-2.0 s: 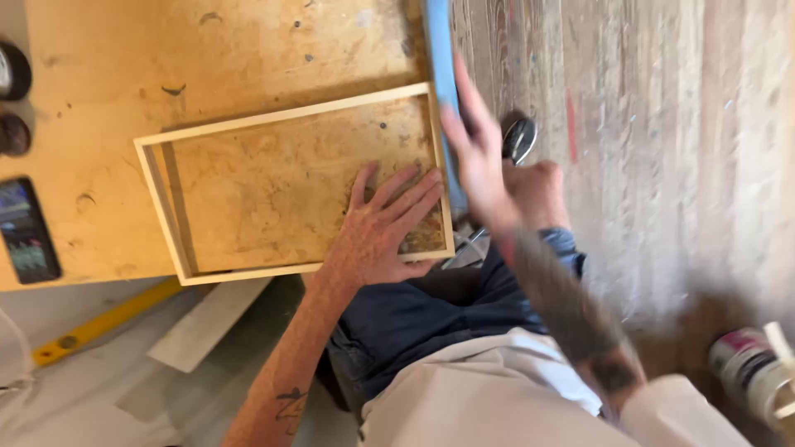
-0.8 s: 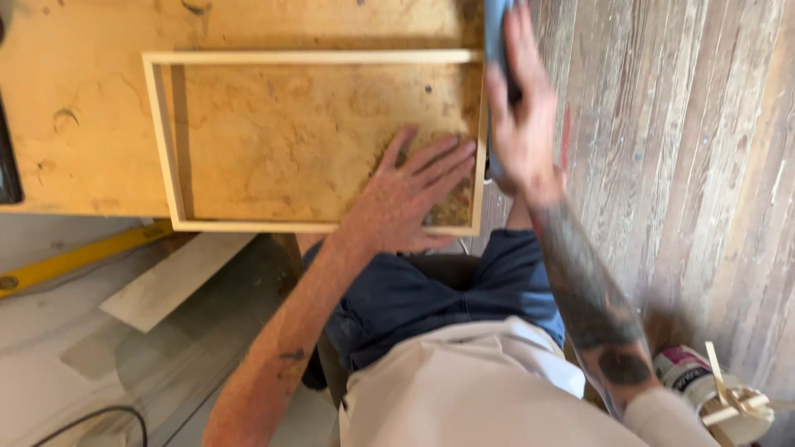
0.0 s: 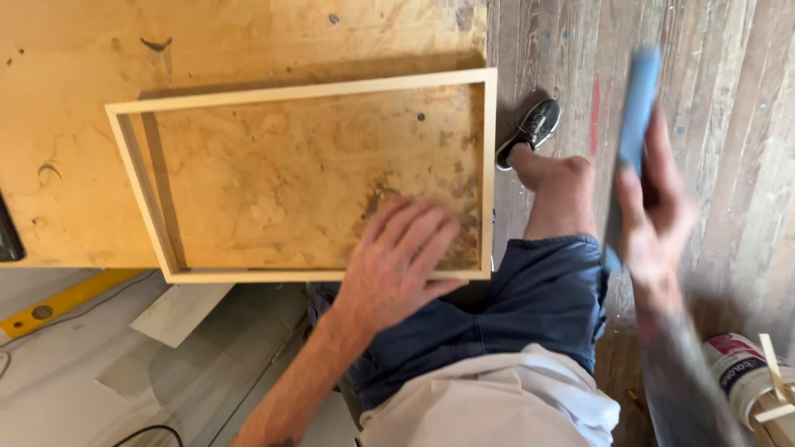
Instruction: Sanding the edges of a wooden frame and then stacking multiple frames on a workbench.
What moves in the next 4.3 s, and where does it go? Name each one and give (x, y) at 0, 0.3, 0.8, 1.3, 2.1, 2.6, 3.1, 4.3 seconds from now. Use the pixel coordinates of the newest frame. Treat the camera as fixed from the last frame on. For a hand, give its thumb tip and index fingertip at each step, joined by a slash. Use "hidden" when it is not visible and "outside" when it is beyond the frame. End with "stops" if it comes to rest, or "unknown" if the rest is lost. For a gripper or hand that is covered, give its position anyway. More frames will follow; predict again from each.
rectangular light wooden frame: (313, 183) (313, 183) (313, 183) (391, 188) (385, 94) (389, 85) (386, 94) (374, 75)
long blue sanding block: (629, 159) (672, 224) (684, 248) (662, 234) (518, 273) (514, 267) (507, 265) (506, 124)
left hand: (474, 283)/(456, 222) (484, 273)/(502, 264) unknown
right hand: (624, 168)/(660, 115) (668, 234)/(708, 201) (675, 259)/(721, 220) (659, 245)/(700, 204) (520, 274)/(533, 228) (511, 270)/(529, 224) (505, 266)/(525, 220) (509, 159)/(526, 104)

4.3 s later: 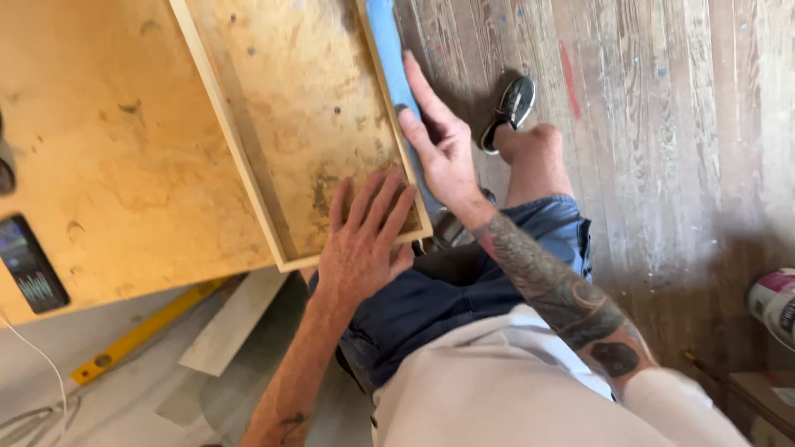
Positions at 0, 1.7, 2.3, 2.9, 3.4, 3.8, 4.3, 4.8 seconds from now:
rectangular light wooden frame: (302, 87) (307, 88) (306, 113) (308, 116) (308, 114) (308, 116) (324, 113) (343, 100)
long blue sanding block: (400, 97) (439, 219) (416, 148) outside outside (391, 57) outside outside
left hand: (409, 236)/(414, 188) (425, 243)/(402, 153) (433, 245)/(402, 143) (434, 243)/(403, 142) (436, 247)/(406, 145) (436, 242)/(405, 143) (426, 243)/(407, 142) (423, 244)/(406, 134)
right hand: (410, 126)/(414, 77) (435, 214)/(441, 164) (415, 145)/(417, 96) (377, 13)/outside outside (388, 60)/outside outside outside

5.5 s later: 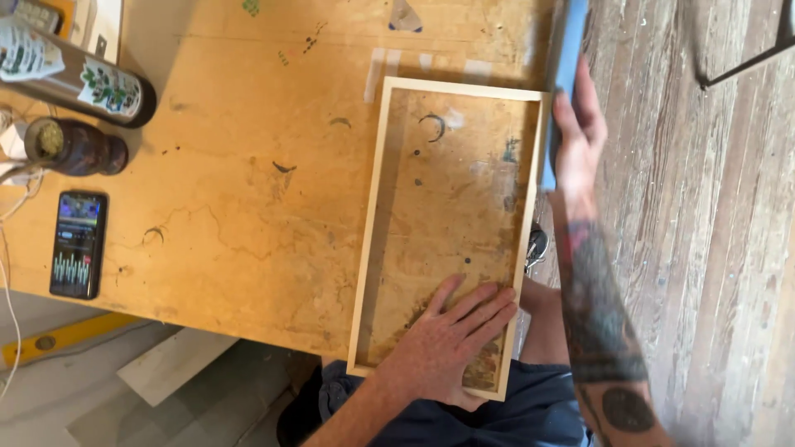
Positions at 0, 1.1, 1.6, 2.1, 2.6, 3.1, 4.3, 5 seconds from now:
rectangular light wooden frame: (450, 236) (467, 222) (468, 224) (462, 220) (466, 232) (459, 229) (438, 246) (443, 231)
long blue sanding block: (562, 87) (554, 123) (544, 133) (539, 159) (531, 182) (519, 246) (532, 209) (539, 130)
left hand: (487, 405)/(517, 305) (502, 410)/(509, 304) (501, 410)/(510, 304) (497, 400)/(509, 301) (497, 403)/(510, 306) (476, 393)/(510, 300) (480, 394)/(507, 293) (482, 398)/(507, 300)
right hand: (556, 106)/(581, 70) (548, 147)/(565, 111) (535, 163)/(556, 127) (535, 186)/(553, 150) (530, 204)/(549, 169) (514, 254)/(540, 222) (528, 217)/(540, 186) (538, 155)/(533, 131)

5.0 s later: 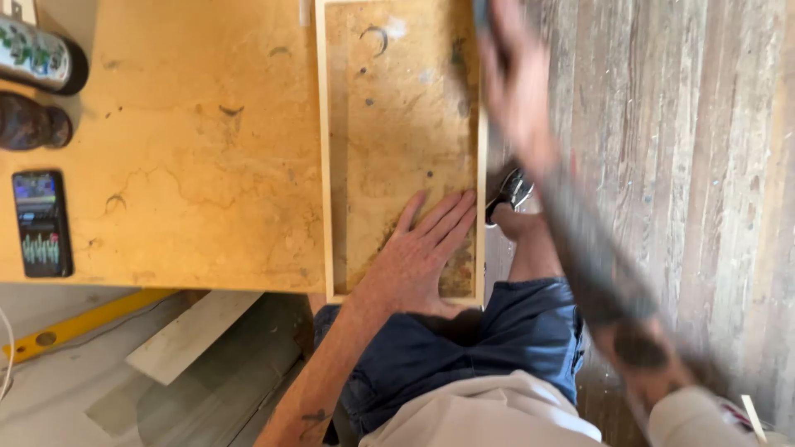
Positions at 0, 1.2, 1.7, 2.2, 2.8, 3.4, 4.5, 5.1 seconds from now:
rectangular light wooden frame: (401, 149) (431, 141) (431, 141) (431, 141) (431, 141) (382, 139) (345, 201) (373, 229)
long blue sanding block: (486, 31) (592, 251) (612, 262) (617, 277) (615, 275) (610, 274) (514, 270) (522, 275)
right hand: (489, 58)/(481, 33) (591, 249)/(606, 221) (612, 264)/(629, 234) (617, 278)/(635, 247) (615, 276)/(632, 245) (608, 278)/(627, 247) (521, 277)/(529, 242) (528, 279)/(539, 243)

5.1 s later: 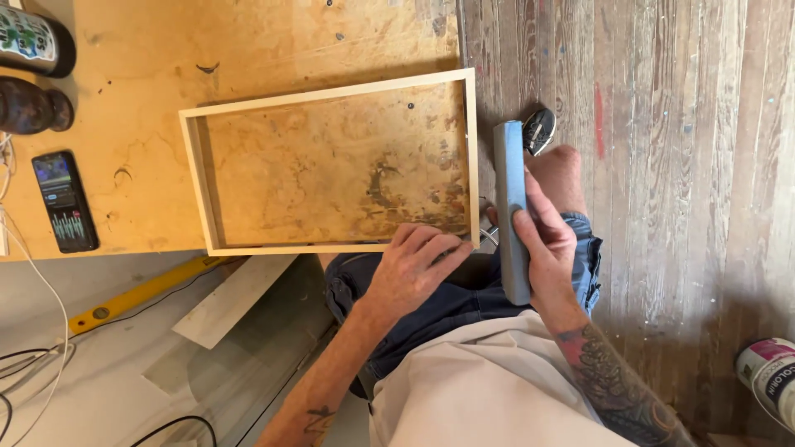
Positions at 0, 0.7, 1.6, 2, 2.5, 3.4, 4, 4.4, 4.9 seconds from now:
rectangular light wooden frame: (335, 169) (324, 161) (312, 174) (304, 170) (307, 173) (333, 161) (348, 163) (336, 163) (317, 169)
long blue sanding block: (512, 211) (482, 191) (483, 214) (483, 182) (486, 242) (481, 250) (469, 69) (472, 109) (473, 78)
left hand: (461, 249)/(471, 244) (467, 239)/(462, 171) (463, 242)/(466, 170) (465, 241)/(459, 166) (461, 241)/(460, 168) stops
right hand: (518, 213)/(528, 176) (477, 194)/(493, 150) (482, 217)/(496, 177) (481, 191)/(494, 150) (486, 250)/(501, 212) (477, 254)/(496, 211) (463, 74)/(480, 30) (469, 121)/(485, 73) (468, 85)/(492, 36)

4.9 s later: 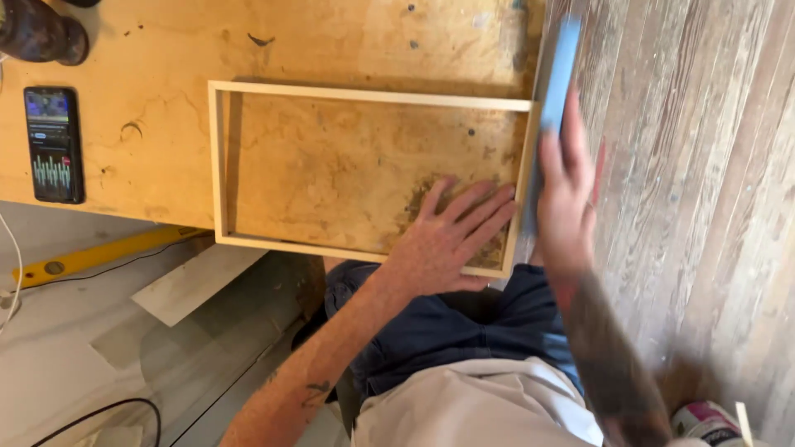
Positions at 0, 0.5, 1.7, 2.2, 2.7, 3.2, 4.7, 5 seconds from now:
rectangular light wooden frame: (370, 178) (372, 179) (382, 176) (398, 179) (398, 179) (396, 178) (409, 176) (409, 176)
long blue sanding block: (550, 124) (549, 141) (522, 236) (526, 190) (537, 155) (520, 203) (601, 285) (618, 288)
left hand: (486, 287)/(516, 205) (490, 284)/(518, 202) (493, 273)/(514, 207) (501, 275)/(515, 205) (502, 273)/(514, 205) (503, 276)/(511, 203) (514, 283)/(498, 275) (519, 176)/(528, 148)
right hand: (551, 132)/(575, 87) (545, 149)/(573, 106) (517, 238)/(548, 195) (521, 198)/(548, 159) (525, 159)/(558, 120) (514, 213)/(541, 178) (606, 294)/(640, 265) (621, 298)/(644, 269)

